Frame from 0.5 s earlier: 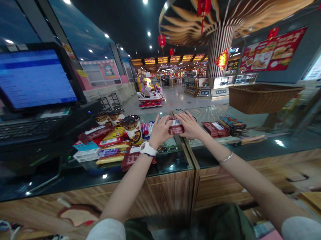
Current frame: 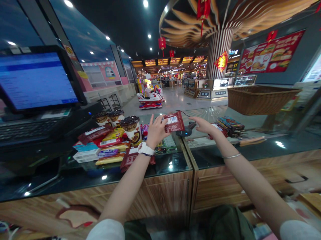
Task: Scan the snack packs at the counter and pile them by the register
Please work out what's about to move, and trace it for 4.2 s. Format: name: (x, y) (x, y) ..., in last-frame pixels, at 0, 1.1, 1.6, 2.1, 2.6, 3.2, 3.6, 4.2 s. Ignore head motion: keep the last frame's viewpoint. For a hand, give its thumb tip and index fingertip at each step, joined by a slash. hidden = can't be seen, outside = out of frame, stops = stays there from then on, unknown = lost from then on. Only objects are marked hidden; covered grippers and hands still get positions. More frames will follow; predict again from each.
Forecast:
dark red snack pack: (173, 123) (168, 113) (164, 121) (163, 119) (163, 119) (164, 118) (164, 118) (168, 119)
dark gray handheld barcode scanner: (187, 131) (181, 129) (187, 124) (187, 123) (187, 123) (187, 123) (188, 124) (187, 130)
left hand: (169, 132)/(169, 123) (166, 121)/(165, 113) (160, 127)/(162, 120) (159, 126)/(161, 119) (159, 125)/(161, 118) (160, 126)/(161, 119) (161, 125)/(162, 118) (164, 127)/(165, 119)
right hand: (197, 127)/(187, 119) (187, 133)/(181, 127) (186, 130)/(183, 122) (186, 129)/(184, 120) (185, 129)/(183, 120) (185, 129)/(182, 120) (192, 126)/(187, 122) (193, 129)/(188, 128)

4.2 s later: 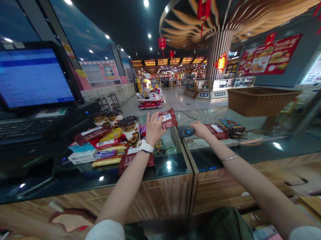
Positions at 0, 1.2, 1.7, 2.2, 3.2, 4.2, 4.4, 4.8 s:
dark red snack pack: (168, 120) (171, 123) (161, 136) (147, 150) (142, 158) stops
left hand: (164, 128)/(164, 120) (169, 134)/(167, 124) (162, 149)/(157, 137) (145, 166)/(141, 152) (139, 168)/(138, 154) (128, 172)/(133, 163) stops
right hand: (192, 130)/(188, 129) (181, 132)/(175, 120) (171, 145)/(161, 140) (155, 160)/(146, 155) (145, 166)/(140, 159) (147, 173)/(139, 160) stops

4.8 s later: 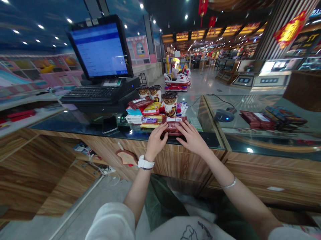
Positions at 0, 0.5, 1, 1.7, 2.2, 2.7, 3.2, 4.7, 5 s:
dark red snack pack: (257, 119) (257, 119) (257, 119) (253, 113) (254, 113) (257, 113) (244, 101) (217, 95) (210, 92)
left hand: (167, 133)/(169, 126) (195, 127)/(200, 119) (236, 128)/(244, 120) (247, 122)/(252, 117) (248, 119)/(248, 119) (255, 120)/(257, 119) (231, 112)/(236, 93) (212, 101)/(214, 84) (206, 98)/(205, 84)
right hand: (178, 138)/(175, 125) (202, 126)/(200, 111) (244, 125)/(243, 112) (250, 125)/(247, 115) (251, 125)/(247, 117) (262, 121)/(253, 116) (256, 105)/(245, 103) (220, 104)/(220, 87) (228, 104)/(221, 90)

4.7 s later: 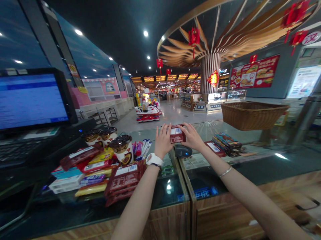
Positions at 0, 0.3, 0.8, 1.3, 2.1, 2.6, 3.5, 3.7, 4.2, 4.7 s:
dark red snack pack: (176, 135) (169, 132) (166, 134) (164, 134) (165, 135) (165, 135) (165, 135) (166, 136) (172, 134) (176, 134)
dark gray handheld barcode scanner: (183, 151) (183, 151) (183, 152) (185, 132) (183, 133) (183, 133) (185, 146) (185, 147) (185, 150) (185, 150)
left hand: (173, 141)/(171, 125) (168, 138)/(163, 126) (165, 141)/(160, 128) (163, 142)/(158, 129) (164, 141)/(160, 129) (164, 142)/(160, 129) (166, 143)/(159, 131) (166, 143)/(159, 131) (173, 141)/(166, 128) (174, 143)/(170, 127)
right hand: (181, 141)/(177, 127) (189, 140)/(179, 128) (188, 152)/(179, 150) (189, 140)/(184, 131) (189, 139)/(187, 135) (189, 139)/(186, 133) (191, 145)/(181, 142) (191, 147)/(181, 144) (188, 139)/(182, 126) (185, 140)/(177, 130)

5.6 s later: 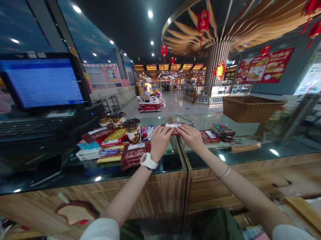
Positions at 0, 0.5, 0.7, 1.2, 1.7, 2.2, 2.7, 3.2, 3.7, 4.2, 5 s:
dark red snack pack: (174, 128) (145, 145) (139, 152) (134, 156) (135, 154) (138, 154) (134, 148) stops
left hand: (169, 134)/(175, 129) (141, 150)/(146, 145) (133, 155)/(138, 150) (131, 161)/(133, 154) (129, 162)/(133, 154) (135, 157)/(137, 149) (170, 146)/(172, 138) (196, 142)/(198, 135) (206, 138)/(207, 131) (205, 139)/(207, 140) (201, 143)/(209, 130)
right hand: (180, 133)/(175, 129) (153, 149)/(145, 144) (146, 153)/(138, 150) (138, 161)/(135, 155) (140, 160)/(136, 153) (145, 160)/(140, 149) (174, 150)/(170, 138) (202, 141)/(200, 131) (206, 140)/(206, 130) (205, 141)/(207, 139) (208, 144)/(211, 133)

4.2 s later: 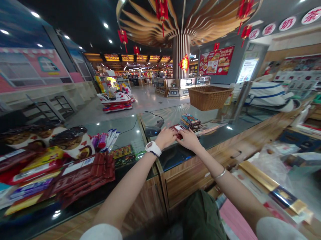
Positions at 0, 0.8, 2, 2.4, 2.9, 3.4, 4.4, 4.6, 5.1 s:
dark red snack pack: (178, 131) (178, 135) (152, 120) (139, 123) (137, 124) (132, 124) stops
dark gray handheld barcode scanner: (152, 132) (152, 132) (152, 132) (152, 132) (152, 132) (154, 134) (150, 121) stops
left hand: (175, 136)/(178, 137) (172, 141)/(178, 126) (149, 125)/(147, 111) (137, 128)/(134, 115) (135, 129)/(129, 117) (129, 130)/(125, 117) (133, 131)/(123, 120) stops
right hand: (176, 138)/(178, 135) (179, 141)/(180, 129) (156, 126)/(151, 111) (146, 129)/(137, 115) (163, 124)/(153, 118) (162, 134)/(153, 132) (157, 126)/(155, 121) stops

